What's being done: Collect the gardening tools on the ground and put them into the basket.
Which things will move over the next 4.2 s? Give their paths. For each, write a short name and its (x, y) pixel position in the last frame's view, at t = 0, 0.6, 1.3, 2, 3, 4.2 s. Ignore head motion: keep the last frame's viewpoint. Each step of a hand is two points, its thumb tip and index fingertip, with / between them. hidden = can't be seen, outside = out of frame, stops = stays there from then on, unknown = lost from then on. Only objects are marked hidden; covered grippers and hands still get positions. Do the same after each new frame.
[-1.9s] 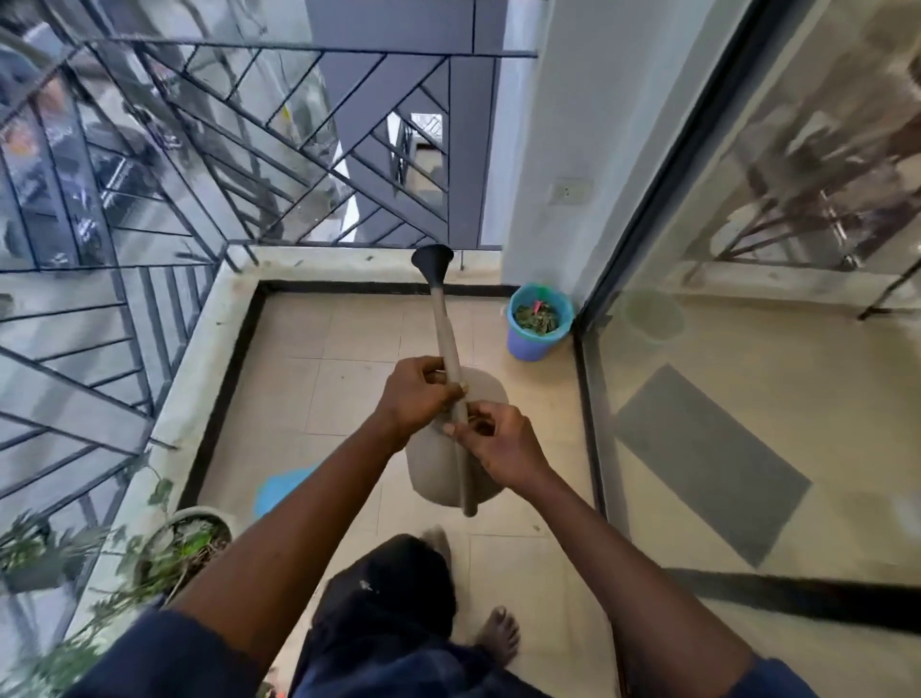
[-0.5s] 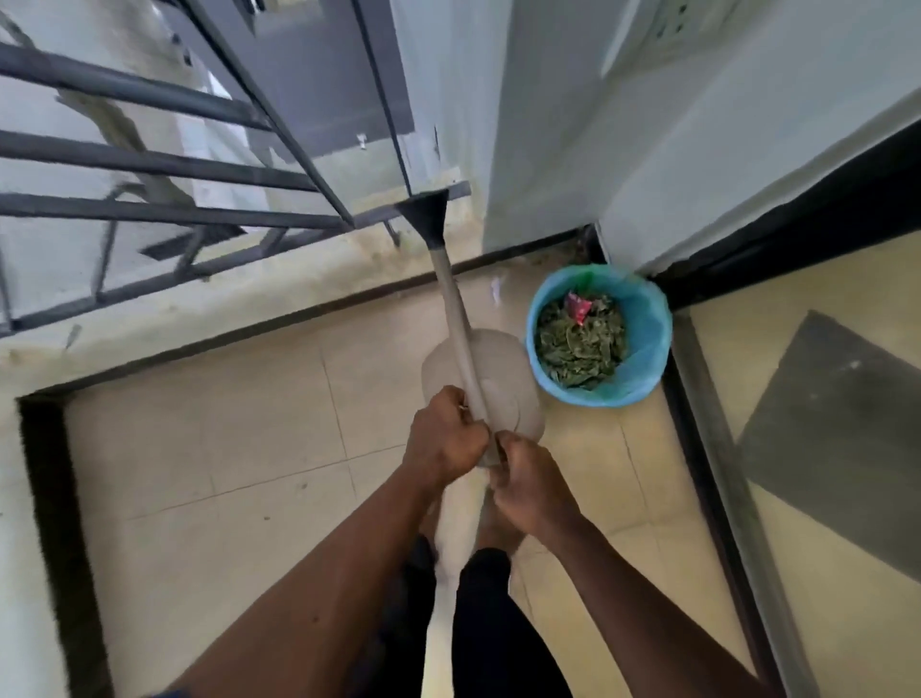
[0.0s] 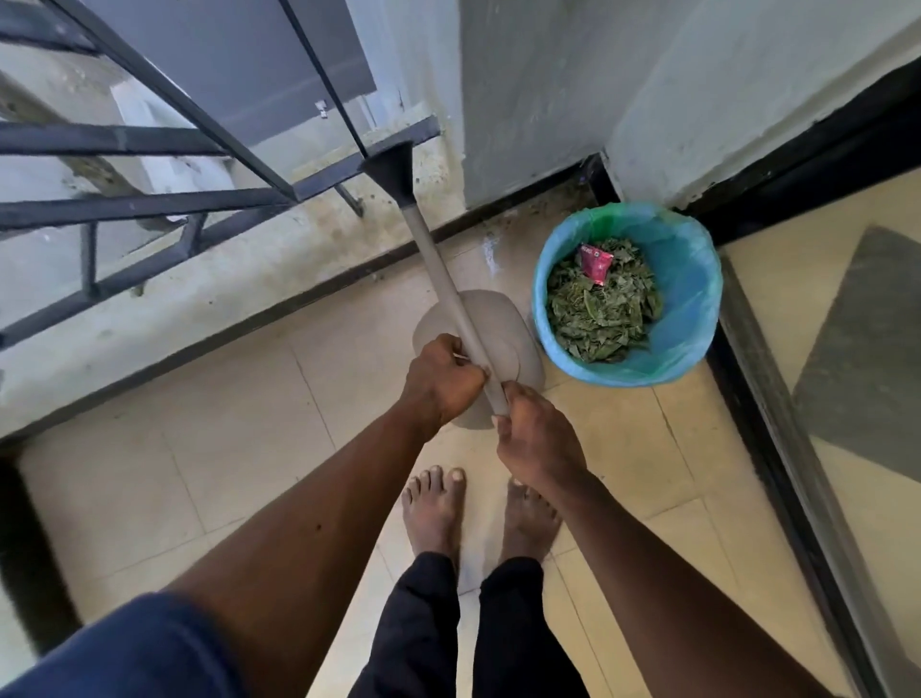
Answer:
grey watering can: (478, 345) (490, 353) (500, 386) stops
left hand: (485, 372)/(474, 359) (514, 364)/(482, 353) (612, 481)/(589, 355) unknown
right hand: (499, 414)/(502, 400) (522, 421)/(533, 400) (722, 542)/(779, 467) unknown

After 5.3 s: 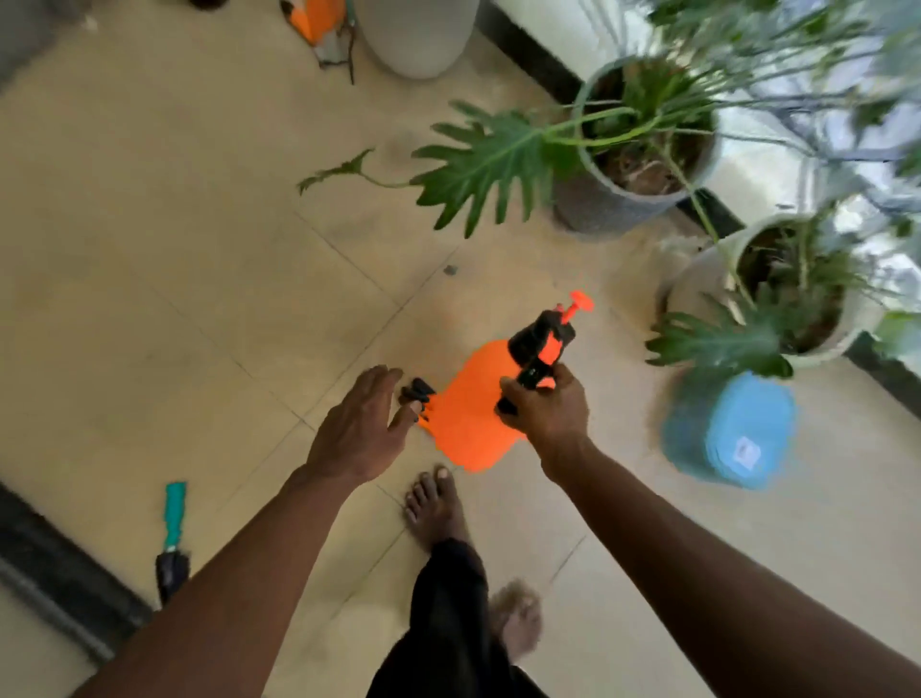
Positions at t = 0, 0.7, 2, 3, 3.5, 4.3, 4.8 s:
orange spray bottle: (486, 400) hidden outside outside outside outside outside

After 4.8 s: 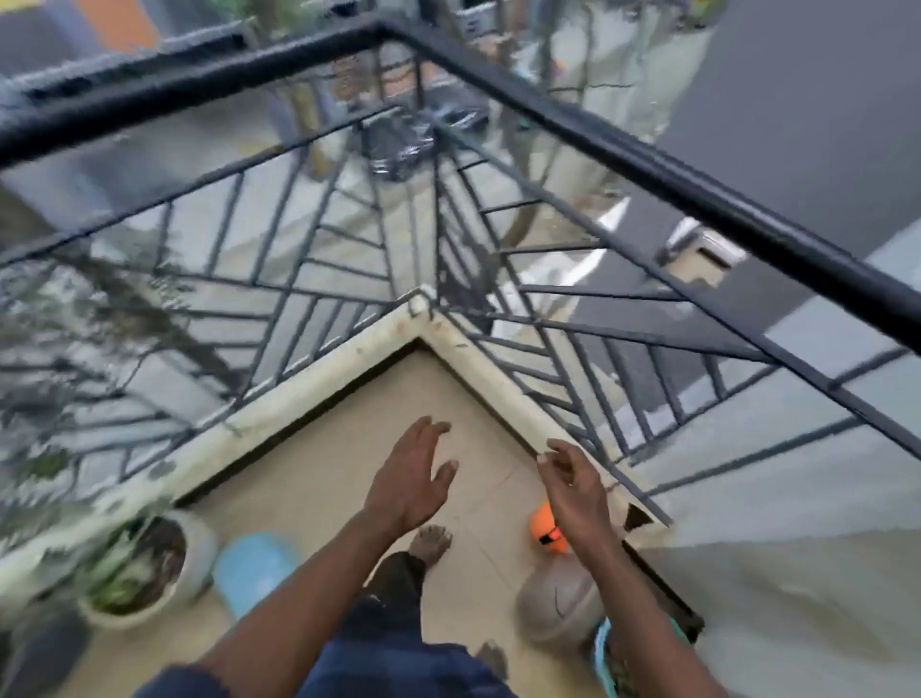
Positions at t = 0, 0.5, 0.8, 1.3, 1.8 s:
left hand: (452, 460)/(446, 422) (238, 624)/(217, 604) (177, 635)/(166, 619) (220, 612)/(203, 624) (221, 588)/(220, 605)
right hand: (541, 461)/(543, 446) (332, 545)/(338, 530) (233, 560)/(246, 552) (250, 572)/(257, 550) (249, 559)/(264, 541)

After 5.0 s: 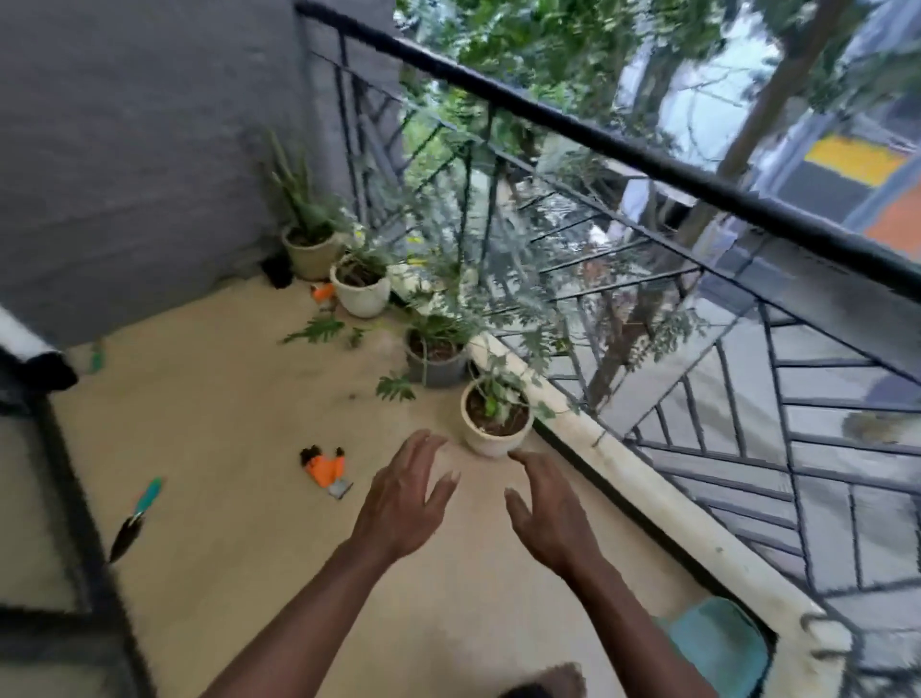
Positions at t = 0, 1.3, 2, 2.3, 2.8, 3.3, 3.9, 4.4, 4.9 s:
trowel with teal handle: (135, 521) (135, 521) (135, 521) (135, 521) (124, 520) (16, 374) (38, 135) (216, 233) (357, 391)
left hand: (454, 470)/(444, 436) (76, 473)/(47, 466) (109, 533)/(101, 547) (142, 547)/(111, 566) (153, 551)/(116, 566) (5, 421)/outside outside (164, 243)/(161, 192) (273, 378)/(301, 298)
right hand: (509, 494)/(513, 457) (176, 405)/(157, 389) (132, 475)/(124, 471) (145, 499)/(127, 491) (140, 500)/(129, 501) (43, 373)/(44, 371) (59, 161)/(70, 153) (205, 267)/(223, 259) (320, 422)/(348, 426)

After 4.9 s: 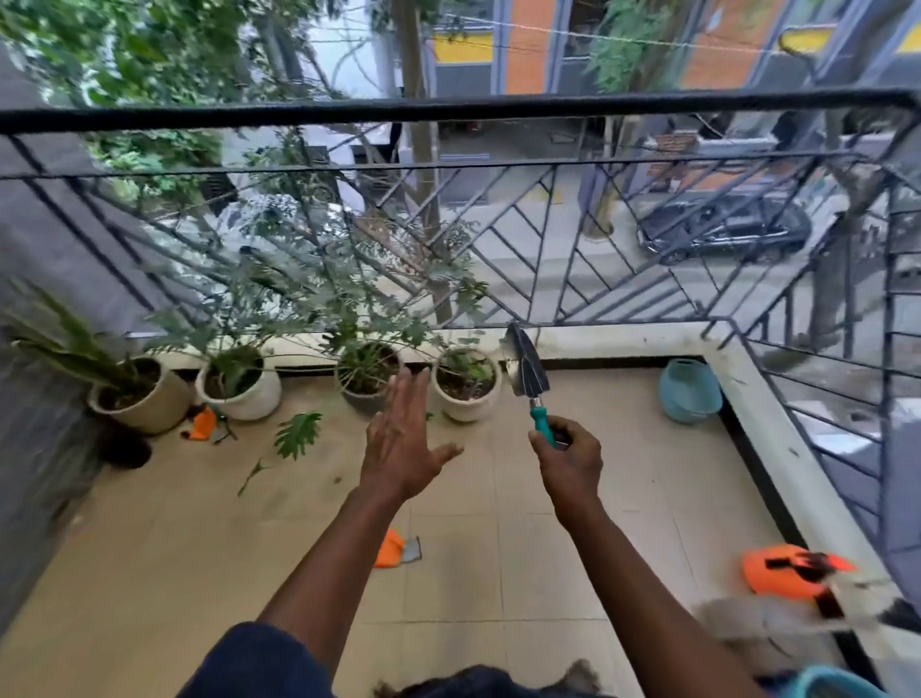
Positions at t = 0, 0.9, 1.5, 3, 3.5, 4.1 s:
trowel with teal handle: (534, 389) (822, 387) (812, 330) (724, 389) (728, 380) (728, 380)
left hand: (458, 442)/(417, 366) (766, 357)/(719, 313) (747, 305)/(720, 283) (713, 394)/(707, 401) (701, 378)/(684, 374) (767, 256)/(754, 250)
right hand: (532, 432)/(545, 418) (811, 421)/(814, 415) (816, 359)/(809, 354) (728, 404)/(736, 405) (748, 395)/(758, 399) (822, 276)/(815, 282)

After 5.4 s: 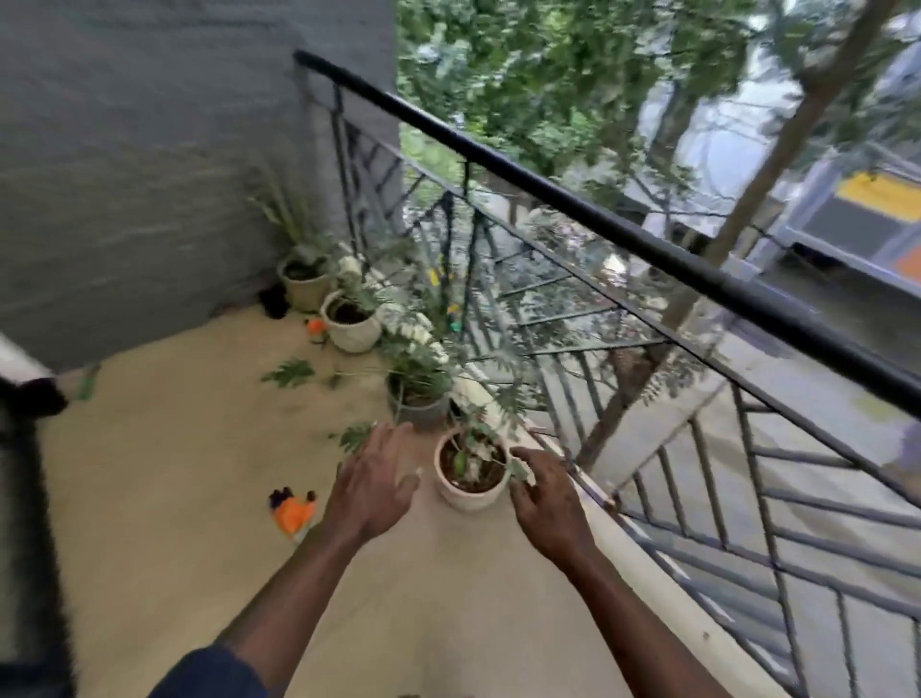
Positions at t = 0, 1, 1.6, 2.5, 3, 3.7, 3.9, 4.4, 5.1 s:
hand rake with teal handle: (89, 379) (89, 379) (89, 379) (89, 379) (89, 379) (89, 379) (89, 379) (87, 388) (132, 298)
left hand: (417, 465)/(402, 421) (11, 550)/outside outside outside outside (79, 360)/(75, 364) (91, 372)/(82, 374) (108, 414)/(110, 414) (124, 301)/(134, 296)
right hand: (515, 487)/(512, 458) (198, 479)/(196, 450) (76, 426)/(80, 404) (2, 288)/(34, 292) (22, 279)/(45, 280) (123, 355)/(139, 347) (140, 370)/(154, 358) (153, 385)/(164, 367) (164, 315)/(183, 314)

